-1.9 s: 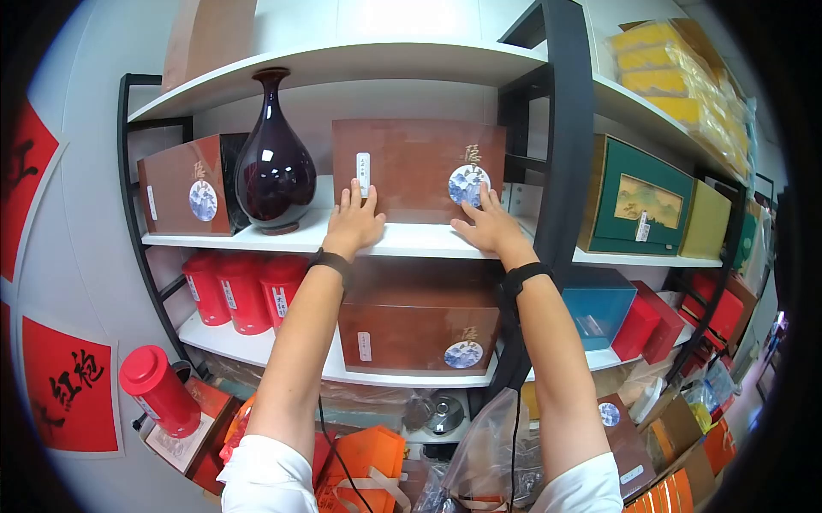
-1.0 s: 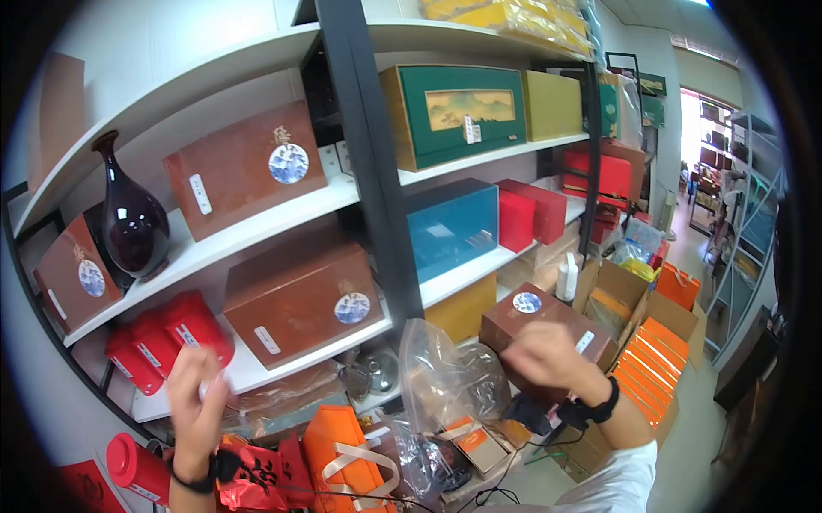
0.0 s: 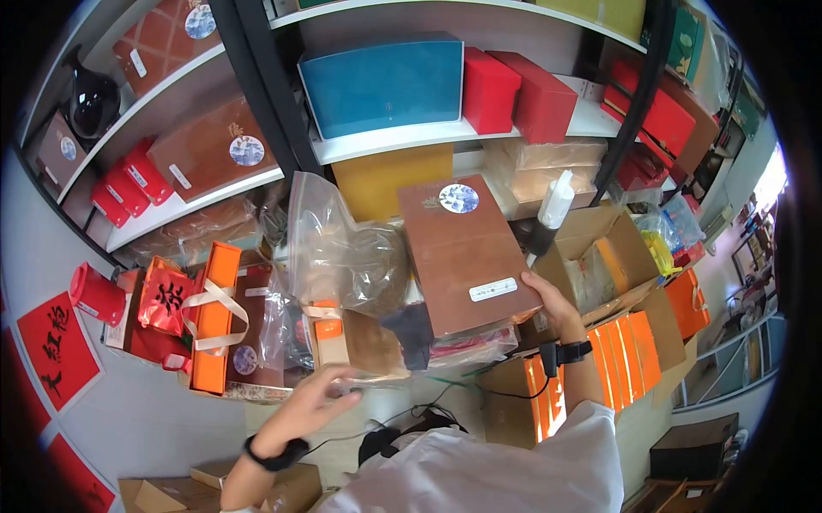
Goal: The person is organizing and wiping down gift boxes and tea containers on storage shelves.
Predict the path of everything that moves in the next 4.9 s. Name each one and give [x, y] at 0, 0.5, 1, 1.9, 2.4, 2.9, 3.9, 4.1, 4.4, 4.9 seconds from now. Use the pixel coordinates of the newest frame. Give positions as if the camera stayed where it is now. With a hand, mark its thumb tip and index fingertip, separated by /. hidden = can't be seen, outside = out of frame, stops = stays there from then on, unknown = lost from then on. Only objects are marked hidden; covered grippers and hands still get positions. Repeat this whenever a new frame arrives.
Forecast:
brown gift box with blue-white medallion: [467, 254] [445, 262] [458, 269] [470, 302] [184, 341] [83, 97] [125, 63] [135, 58] [148, 50] [153, 45]
left hand: [358, 401]/[354, 375] [430, 330]/[415, 307] [435, 345]/[435, 339] [403, 325]/[413, 322] [139, 406]/[129, 333] [20, 170]/[37, 153] [77, 101]/[91, 83] [81, 97]/[95, 78] [98, 83]/[103, 75] [129, 105]/[109, 103]
right hand: [527, 272]/[514, 270] [523, 313]/[521, 294] [483, 194]/[482, 189] [547, 252]/[527, 265] [491, 253]/[457, 235] [135, 12]/[133, 19] [153, 5]/outside outside outside [184, 57]/[228, 1]

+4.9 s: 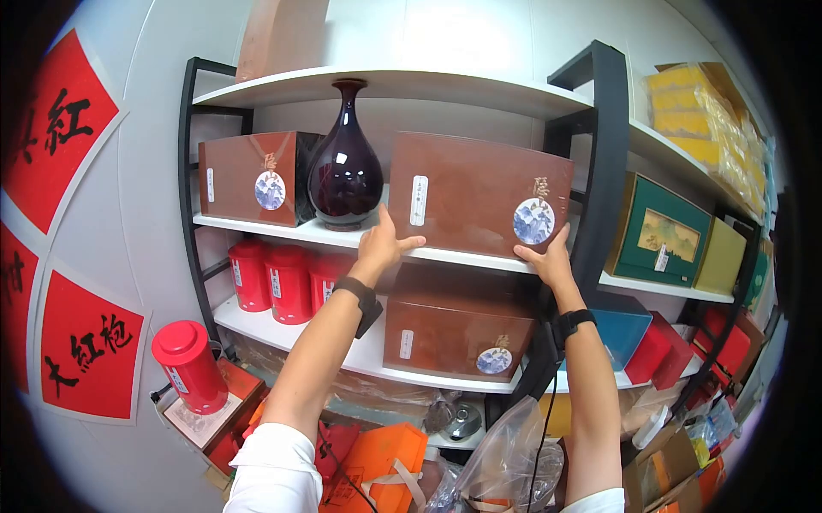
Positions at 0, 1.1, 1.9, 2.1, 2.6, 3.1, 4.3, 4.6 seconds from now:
left hand: [425, 241]/[378, 204] [420, 240]/[385, 221] outside outside outside outside outside outside
right hand: [517, 249]/[569, 222] [514, 254]/[566, 235] [546, 475]/[536, 463] [566, 485]/[563, 475] [638, 480]/[639, 474] [620, 497]/[621, 493] stops

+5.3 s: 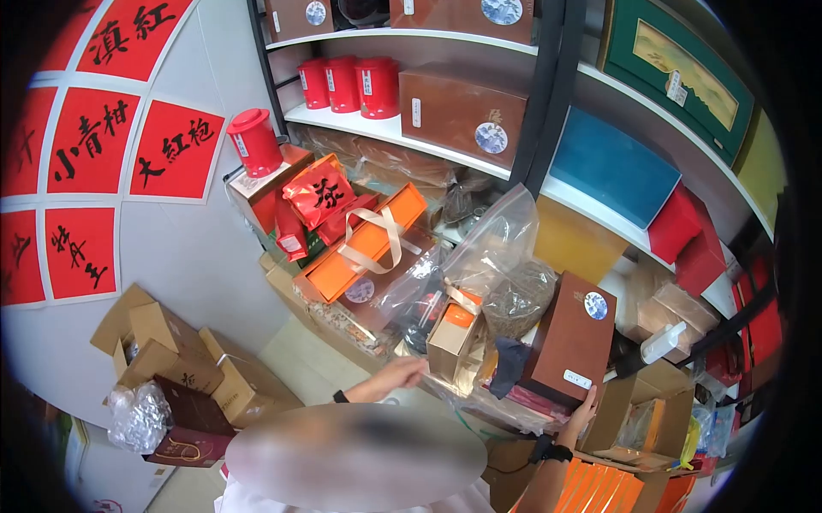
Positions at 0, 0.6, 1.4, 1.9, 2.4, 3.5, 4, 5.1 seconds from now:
brown gift box with blue-white medallion: [381, 280] [381, 280] [380, 270] [382, 270] [384, 278] [369, 259] [370, 259] [367, 166]
orange gift bag with ribbon handles: [367, 242] [367, 242] [363, 219] [352, 206] [351, 205] [346, 200] [348, 197] [326, 281]
left hand: [423, 363]/[422, 376] [338, 282]/[335, 253] [311, 260]/[325, 235] [303, 240]/[314, 213] [297, 238]/[307, 215] [296, 233]/[302, 211] [295, 231]/[306, 212] [292, 216]/[312, 183]
right hand: [595, 387]/[591, 387] [583, 390]/[604, 389] [392, 296]/[408, 288] [391, 300]/[398, 302] [400, 305]/[396, 308] [377, 267]/[412, 274] [376, 270]/[425, 256] [406, 220]/[415, 200]

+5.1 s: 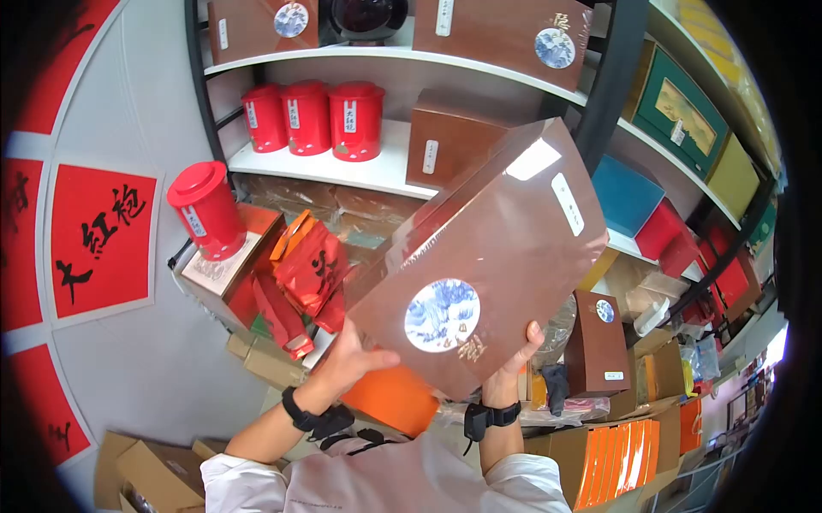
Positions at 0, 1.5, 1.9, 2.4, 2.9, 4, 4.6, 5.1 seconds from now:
brown gift box with blue-white medallion: [475, 263] [375, 223] [431, 214] [473, 130] [489, 115] [482, 103] [488, 100] [491, 103]
left hand: [402, 360]/[376, 289] [295, 258]/[330, 236] [323, 246]/[358, 221] [366, 157]/[361, 149] [388, 130]/[380, 122] [404, 96]/[397, 94] [431, 99]/[416, 85] [438, 109]/[419, 92]
right hand: [538, 322]/[513, 287] [471, 402]/[515, 309] [502, 339]/[508, 300] [571, 167]/[547, 165] [591, 122]/[567, 126] [547, 128]/[550, 123] [552, 120]/[563, 128] [548, 128]/[564, 135]

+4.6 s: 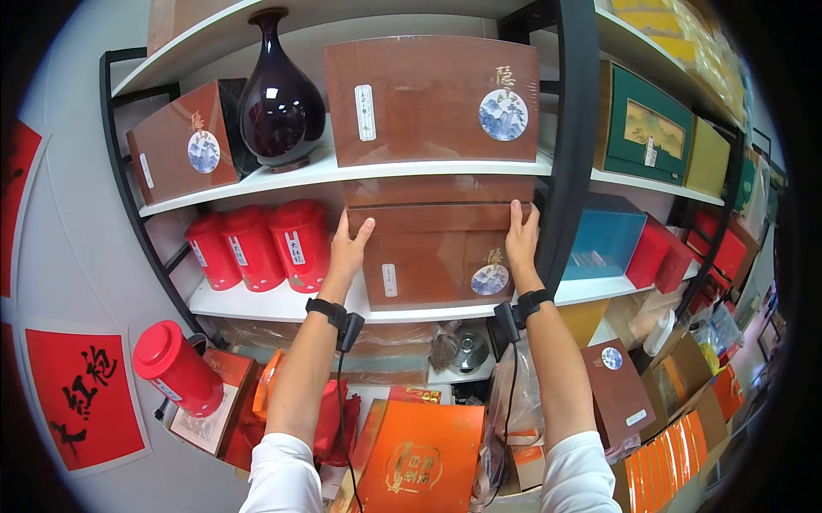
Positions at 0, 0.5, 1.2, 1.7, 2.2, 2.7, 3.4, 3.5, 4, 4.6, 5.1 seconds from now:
left hand: [373, 220]/[354, 203] [384, 230]/[359, 209] [378, 232]/[365, 217] [368, 238]/[354, 223] [282, 346]/[302, 362] [335, 476]/[329, 465] [322, 499]/[322, 500] [292, 489]/[296, 497] [153, 415]/[159, 427] [133, 418]/[136, 430] [116, 387]/[114, 384]
right hand: [515, 203]/[528, 202] [513, 212]/[531, 209] [497, 224]/[526, 209] [501, 231]/[533, 218] [545, 419]/[544, 406] [530, 489]/[524, 486] outside outside outside [241, 465]/[233, 454] [269, 268]/[268, 239]

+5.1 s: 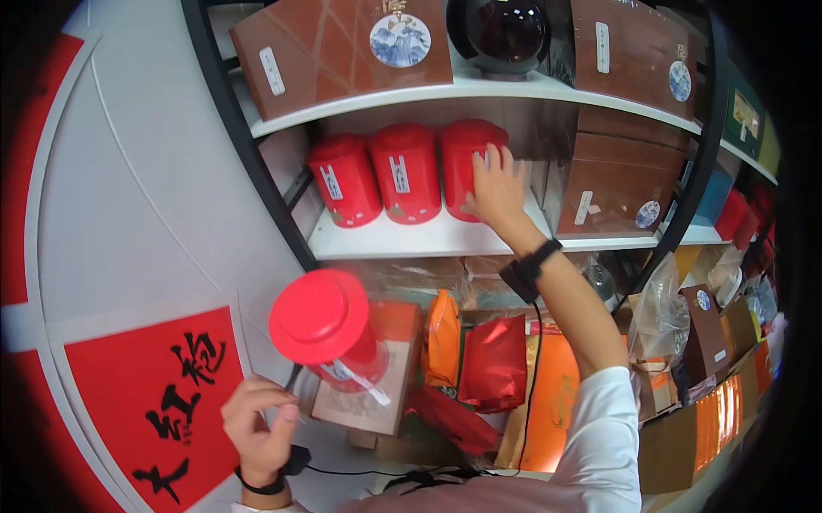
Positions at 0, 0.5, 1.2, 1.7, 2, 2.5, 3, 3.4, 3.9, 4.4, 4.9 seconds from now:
red tea canister: [470, 169] [482, 170] [495, 170] stops
red tea canister: [407, 173] [407, 173] [407, 173] [407, 173] [405, 175] [422, 172] [419, 173] [426, 173] [429, 173] [417, 174] [419, 174]
left hand: [296, 404]/[286, 399] [305, 389]/[297, 391] [306, 401]/[301, 403] [286, 432]/[284, 436] [282, 438]/[280, 437] [278, 431]/[277, 436] [298, 424]/[297, 428] [302, 430]/[300, 429] [301, 425]/[301, 425] stops
right hand: [474, 190]/[477, 156] [461, 158]/[459, 136] [480, 161]/[476, 136] [481, 160]/[475, 134] [373, 169]/[373, 135] [392, 166]/[385, 138] [388, 162]/[395, 124] [407, 200]/[455, 163] [416, 201]/[458, 163] [399, 194]/[448, 155] [403, 194]/[452, 152]

